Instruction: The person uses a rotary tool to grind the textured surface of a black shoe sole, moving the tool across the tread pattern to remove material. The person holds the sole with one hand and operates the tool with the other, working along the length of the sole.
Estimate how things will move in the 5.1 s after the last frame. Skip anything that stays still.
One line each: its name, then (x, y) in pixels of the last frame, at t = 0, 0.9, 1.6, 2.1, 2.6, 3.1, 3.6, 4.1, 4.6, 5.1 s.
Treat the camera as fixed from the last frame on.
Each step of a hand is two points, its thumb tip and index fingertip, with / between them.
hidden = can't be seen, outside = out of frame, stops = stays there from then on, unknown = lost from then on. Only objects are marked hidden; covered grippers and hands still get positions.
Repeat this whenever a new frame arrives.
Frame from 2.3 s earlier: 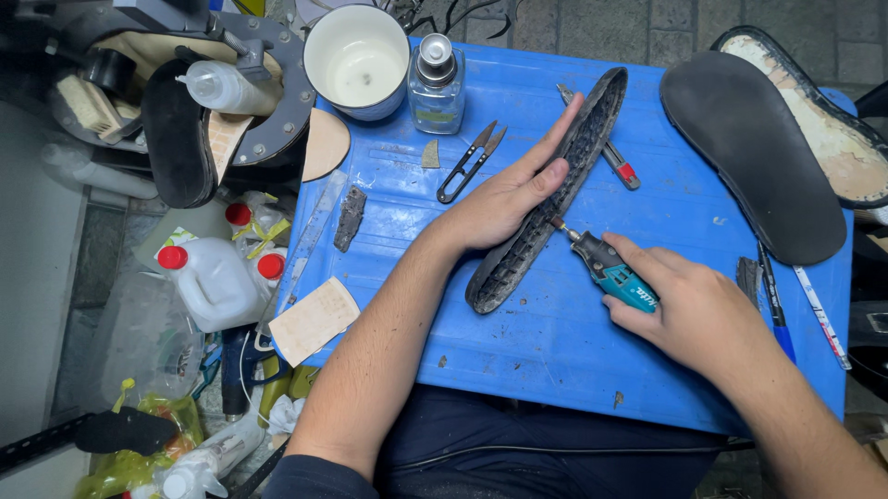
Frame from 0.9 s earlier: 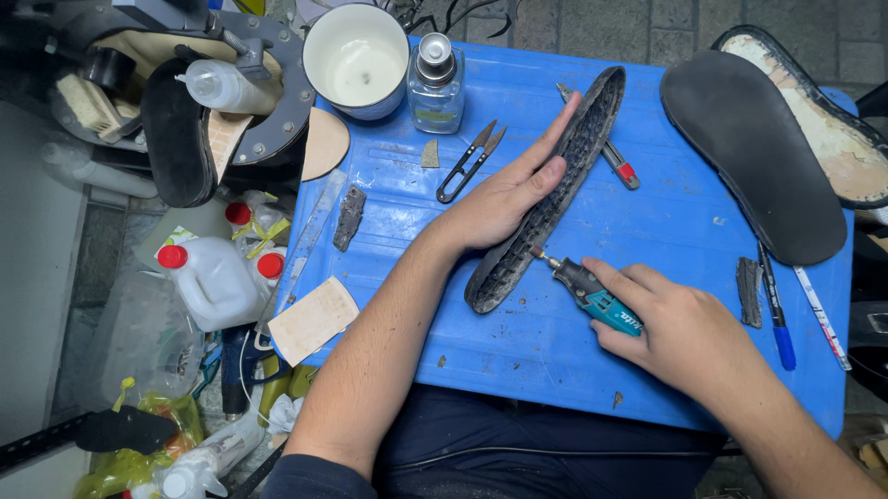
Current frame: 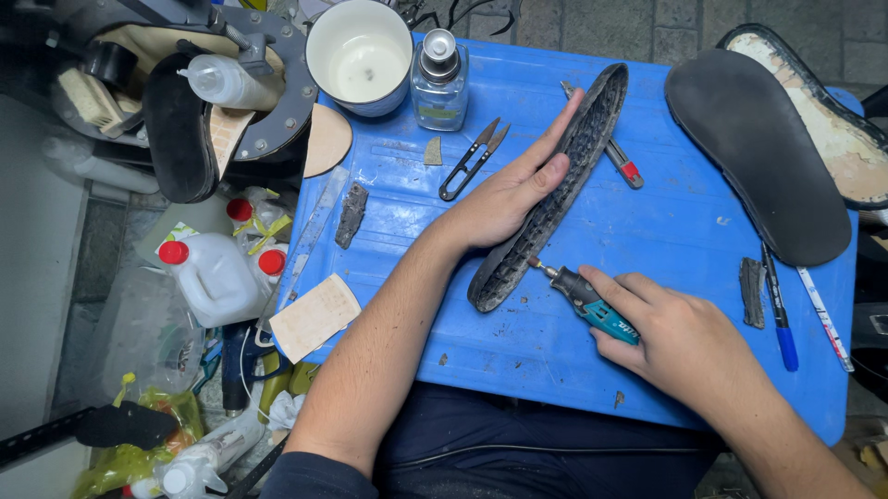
right hand: (592, 339)/(578, 266) (592, 334)/(586, 258) (598, 331)/(590, 256) (593, 334)/(584, 260) (591, 335)/(580, 265) (588, 346)/(572, 270) (589, 336)/(582, 264) (600, 327)/(593, 254) (595, 336)/(581, 262) (589, 341)/(574, 270)

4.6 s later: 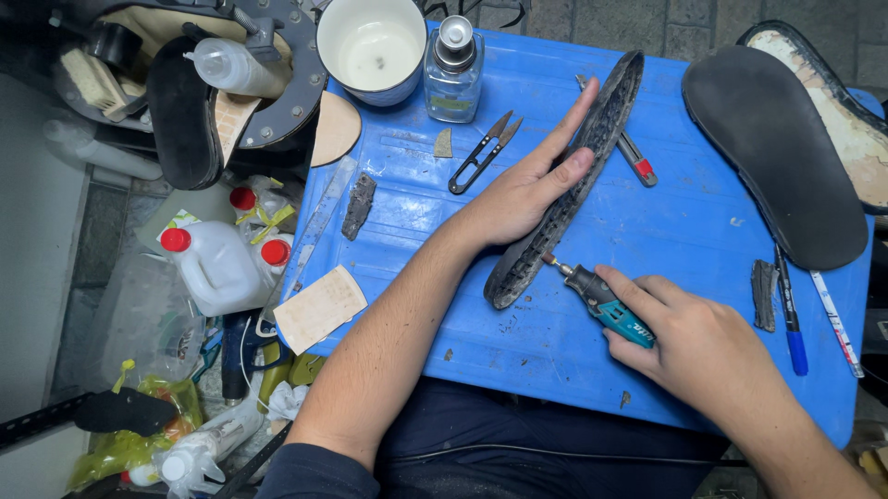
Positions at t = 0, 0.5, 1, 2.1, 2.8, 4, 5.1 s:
black textured shoe sole: (577, 184) (578, 183) (577, 183) (575, 182) (575, 181) (531, 162) (548, 151)
teal rotary tool: (619, 317) (613, 322) (612, 325) (602, 339) (604, 337) (692, 270) (629, 298)
left hand: (589, 154)/(592, 83) (588, 155)/(591, 86) (588, 152)/(592, 83) (585, 151)/(589, 81) (584, 149)/(587, 82) (555, 153)/(600, 144) (567, 127)/(565, 156)
right hand: (604, 339)/(593, 263) (598, 344)/(585, 271) (595, 346)/(584, 273) (589, 358)/(575, 287) (587, 354)/(579, 283) (722, 241)/(680, 191) (602, 323)/(584, 252)

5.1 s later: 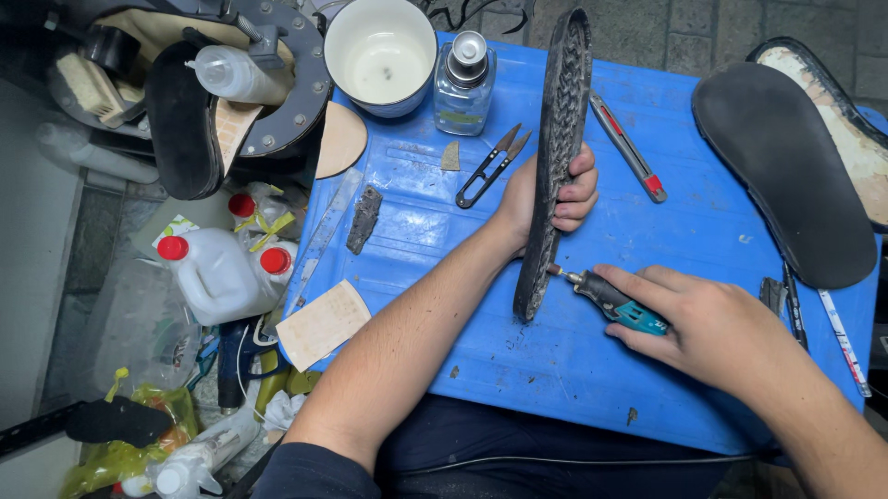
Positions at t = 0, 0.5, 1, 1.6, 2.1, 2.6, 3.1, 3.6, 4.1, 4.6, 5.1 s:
teal rotary tool: (633, 312) (633, 309) (630, 314) (629, 316) (634, 310) (628, 319) (628, 322) (626, 325) (626, 334) (624, 338) (621, 340)
left hand: (572, 143)/(570, 171) (569, 138)/(573, 174) (567, 142)/(573, 171) (562, 137)/(571, 173) (563, 145)/(572, 176) (560, 143)/(582, 177) (557, 137)/(589, 177) (557, 134)/(602, 174) (560, 140)/(605, 174) stops
right hand: (606, 337)/(589, 266) (612, 331)/(591, 267) (604, 338)/(584, 274) (603, 340)/(583, 276) (605, 333)/(588, 266) (602, 341)/(584, 275) (599, 344)/(584, 277) (599, 346)/(584, 280) (600, 353)/(582, 287) (596, 358)/(581, 292) (592, 362)/(578, 294)

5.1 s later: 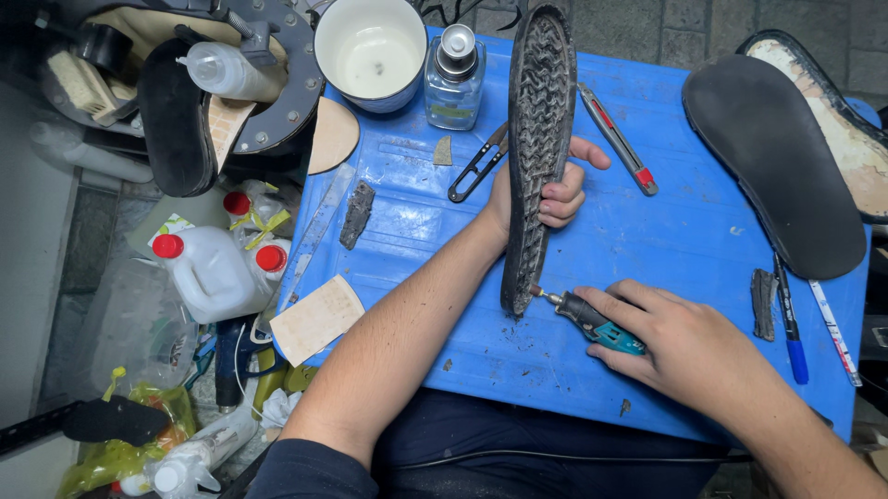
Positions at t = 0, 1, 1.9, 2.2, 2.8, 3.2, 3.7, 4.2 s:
left hand: (556, 143)/(602, 164) (555, 136)/(615, 152) stops

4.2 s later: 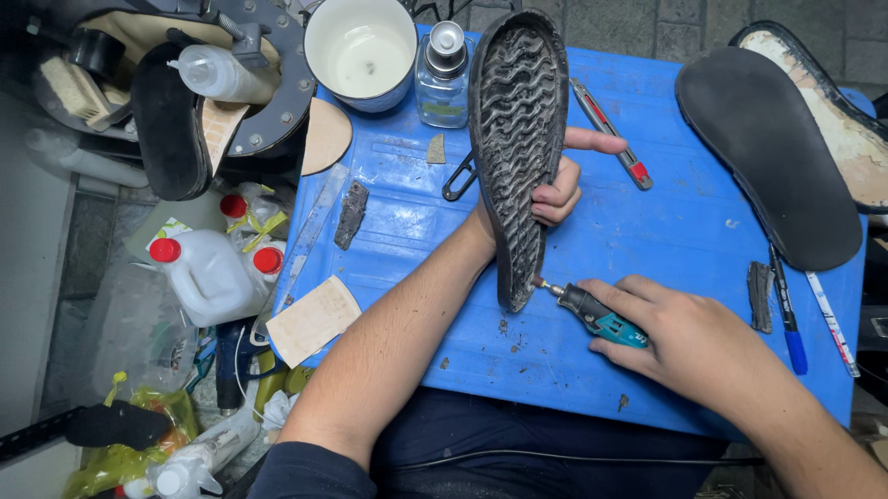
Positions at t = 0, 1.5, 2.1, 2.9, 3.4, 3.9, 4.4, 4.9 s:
black textured shoe sole: (518, 155) (506, 218) (466, 184) (492, 161) (491, 163) (495, 163) (496, 164) (493, 172)
teal rotary tool: (616, 326) (686, 286) (692, 301) (641, 291) (642, 289) (640, 290) (637, 292) (635, 306)
left hand: (563, 151)/(618, 144) (503, 107)/(587, 167) (484, 104)/(551, 187) (536, 101)/(540, 182) (539, 105)/(540, 184) stops
right hand: (590, 351)/(577, 283) (698, 265)/(658, 234) (652, 290)/(652, 245) (614, 320)/(602, 251) (614, 319)/(604, 250) (613, 318)/(602, 251) (611, 320)/(599, 252) (607, 330)/(600, 263)

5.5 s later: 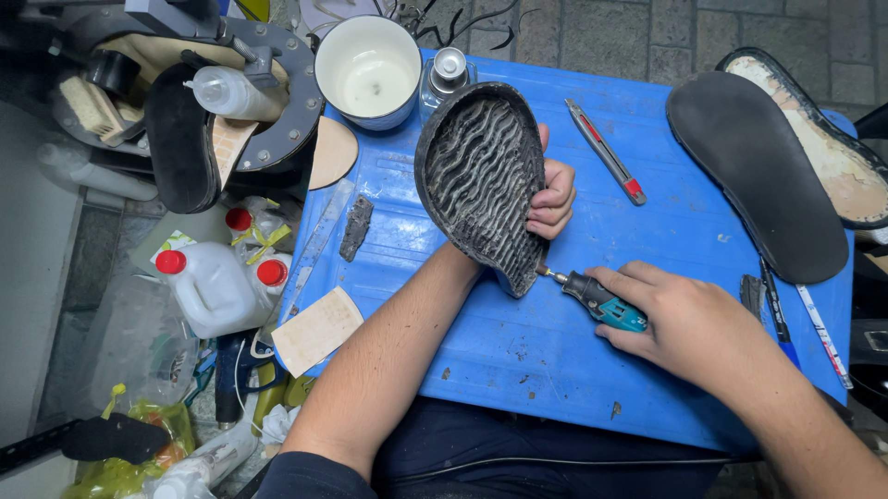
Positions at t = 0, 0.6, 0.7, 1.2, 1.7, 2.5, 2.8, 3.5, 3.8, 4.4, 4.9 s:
black textured shoe sole: (486, 184) (465, 247) (462, 246) (464, 233) (467, 233) (466, 217) (458, 239) (459, 268) (461, 292) stops
teal rotary tool: (619, 312) (624, 300) (622, 298) (616, 306) (619, 307) (624, 297) (639, 298) (665, 302) (641, 291) (636, 293) (635, 297)
left hand: (534, 126)/(532, 201) (537, 151)/(525, 223) (536, 146)/(526, 222) (526, 140)/(526, 219) (527, 142)/(527, 218) (530, 135)/(530, 212) (515, 141)/(518, 215) (499, 131)/(522, 212) (499, 167)/(526, 231) (502, 166)/(526, 229) (516, 172)/(526, 227)
right hand: (595, 334)/(588, 269) (602, 320)/(603, 255) (599, 316)/(600, 254) (596, 324)/(594, 263) (595, 326)/(595, 263) (602, 324)/(594, 257) (607, 327)/(600, 258) (628, 325)/(632, 257) (618, 315)/(614, 247) (612, 313)/(610, 249) (609, 319)/(607, 255)

